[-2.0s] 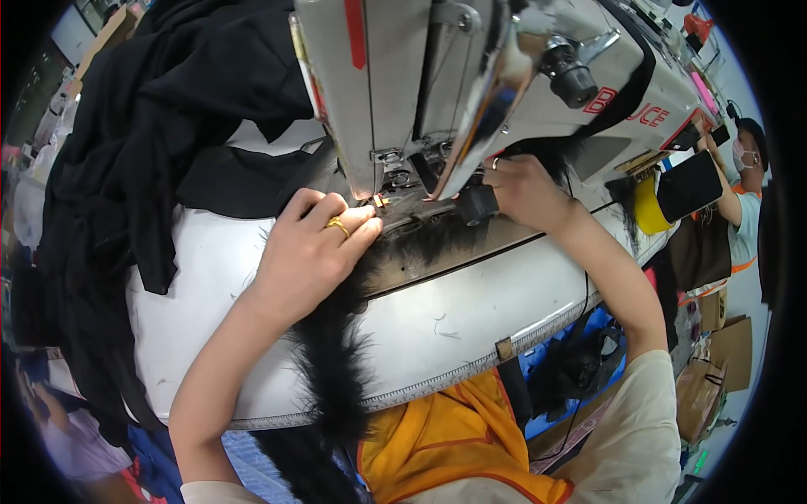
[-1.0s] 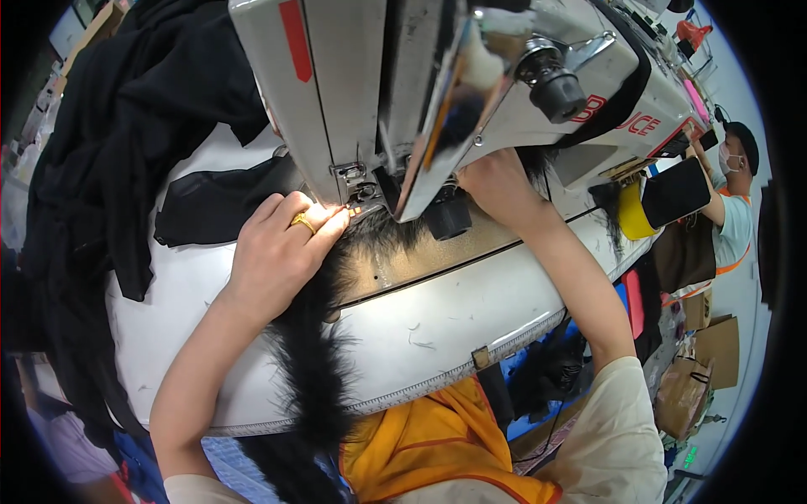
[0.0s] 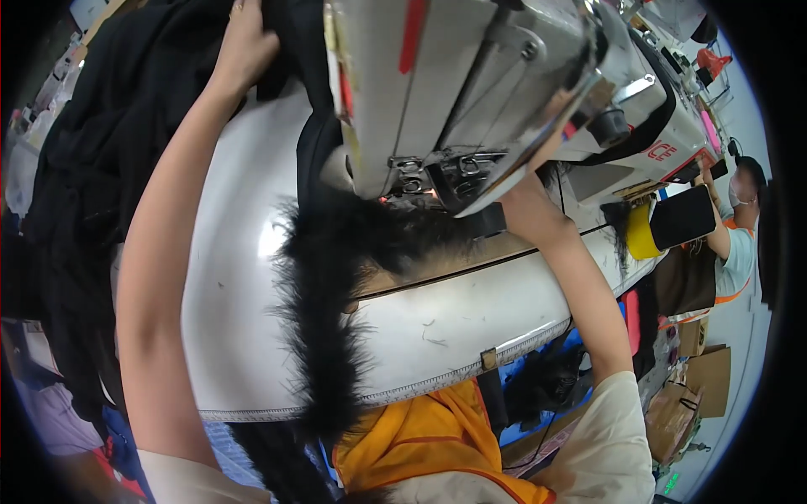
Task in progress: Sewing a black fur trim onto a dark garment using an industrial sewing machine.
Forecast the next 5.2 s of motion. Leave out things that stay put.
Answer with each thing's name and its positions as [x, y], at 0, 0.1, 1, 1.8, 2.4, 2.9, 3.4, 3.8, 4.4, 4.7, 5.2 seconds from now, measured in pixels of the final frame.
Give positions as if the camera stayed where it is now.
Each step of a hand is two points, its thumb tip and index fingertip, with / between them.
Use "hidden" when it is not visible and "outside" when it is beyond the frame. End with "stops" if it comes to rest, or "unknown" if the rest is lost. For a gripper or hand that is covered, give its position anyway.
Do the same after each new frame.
black fur trim: [323, 283] [327, 273] [315, 365] [301, 338] [320, 317] [330, 314] [290, 315] [302, 390] [316, 320] [321, 322] [302, 330]
dark garment: [315, 126] [322, 155] [320, 181] [314, 177] [276, 138] [278, 131] [281, 134] [297, 155] [274, 149] stops
left hand: [242, 34]/outside [266, 107]/[302, 66] [342, 259]/[364, 223] [327, 268]/[340, 251] [340, 229]/[357, 214] [345, 224]/[367, 208] [311, 218]/[333, 198] [352, 265]/[370, 231] [344, 227]/[364, 212] [345, 231]/[365, 212] [323, 229]/[338, 208]
right hand: [471, 201]/[453, 190] [484, 214]/[450, 191] [454, 262]/[410, 233] [424, 249]/[383, 229] [443, 207]/[434, 203] [454, 202]/[448, 196] [446, 220]/[439, 204] [446, 267]/[411, 233] [462, 214]/[430, 200] [465, 212]/[433, 194] [460, 214]/[432, 192]

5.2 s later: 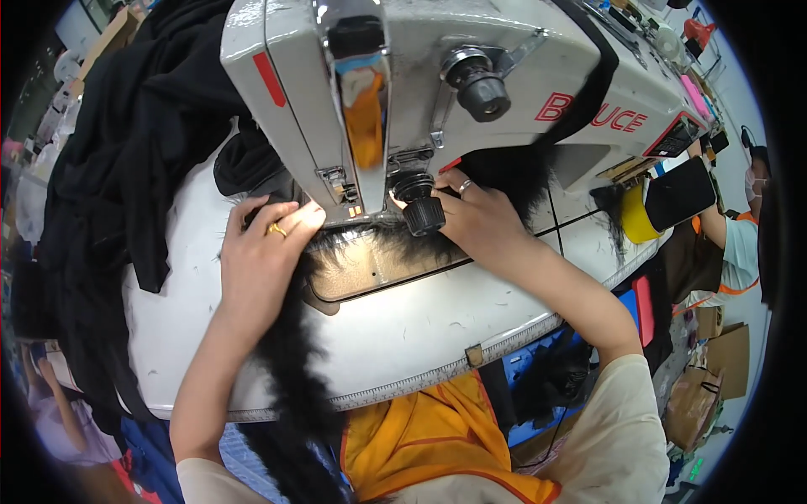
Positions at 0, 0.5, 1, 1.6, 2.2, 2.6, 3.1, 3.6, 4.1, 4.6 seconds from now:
black fur trim: [290, 334] [284, 361] [300, 325] [326, 314] [303, 357] [290, 361] [303, 367] [299, 330] [304, 318] [308, 330]
dark garment: [250, 164] [264, 169] [256, 169] [281, 158] [266, 168] [256, 166] [255, 171] [247, 172] [256, 170] [261, 172]
left hand: [304, 238]/[317, 218] [324, 265]/[343, 244] [327, 236]/[344, 219] [355, 224]/[362, 212] [329, 264]/[338, 243] [320, 259]/[345, 239] [332, 269]/[358, 244] [323, 245]/[341, 224] [324, 232]/[346, 213] [317, 233]/[336, 210]
right hand: [438, 212]/[406, 193] [430, 247]/[385, 230] [434, 207]/[416, 198] [465, 199]/[447, 184] [435, 242]/[396, 223] [406, 239]/[376, 218] [415, 234]/[378, 221] [421, 213]/[419, 207] [428, 203]/[430, 201] [435, 212]/[421, 200]

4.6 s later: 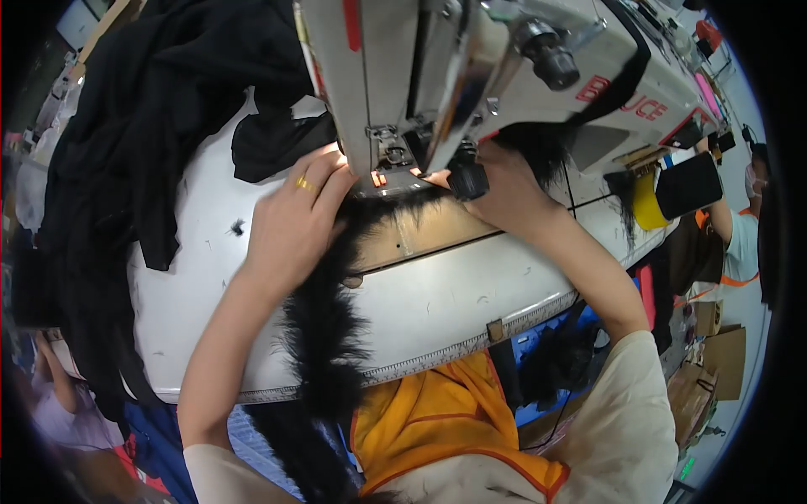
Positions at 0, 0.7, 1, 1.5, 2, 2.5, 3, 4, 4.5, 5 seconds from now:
black fur trim: [325, 309] [313, 223] [220, 240] [220, 227] [238, 334] [276, 309] [285, 303] [343, 306] [443, 262] [449, 259]
dark garment: [277, 144] [281, 144] [275, 146] [271, 142] [272, 144] [272, 149] [277, 144] [291, 141] [297, 132] [293, 131]
left hand: [336, 207]/[356, 183] [286, 233]/[300, 197] [325, 230]/[353, 204] [333, 216]/[346, 203] [329, 232]/[348, 213] [341, 207]/[362, 190] [348, 203]/[367, 186] [377, 199]/[376, 181] [389, 212]/[385, 184] [390, 215]/[390, 200]
right hand: [455, 189]/[442, 176] [437, 215]/[393, 190] [433, 221]/[396, 201] [432, 227]/[389, 208] [426, 228]/[382, 209] [450, 187]/[443, 180] [461, 178]/[453, 172] [457, 269]/[425, 251] [454, 194]/[449, 174] [463, 185]/[451, 164]

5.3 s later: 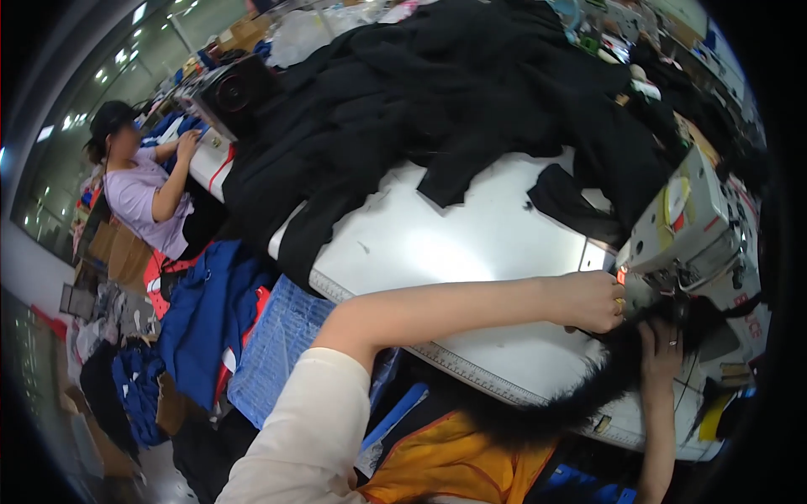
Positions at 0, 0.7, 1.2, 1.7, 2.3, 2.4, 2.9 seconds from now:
black fur trim: [605, 382] [589, 373] [587, 364] [581, 362] [584, 375] [597, 371] [556, 311]
dark garment: [570, 204] [566, 197] [562, 195] [562, 197] [568, 199] [578, 198] [507, 153]
left hand: [593, 319]/[600, 310] [575, 294]/[594, 292] [577, 276]/[594, 277] [567, 272]/[592, 273] [553, 293]/[579, 293] [559, 317]/[578, 302] [535, 273]/[543, 251]
right hand: [643, 339]/[642, 322] [608, 321]/[601, 304] [618, 315]/[623, 319] [613, 311]/[621, 309] [604, 333]/[602, 307] [603, 333]/[604, 302] [640, 421]/[644, 406]

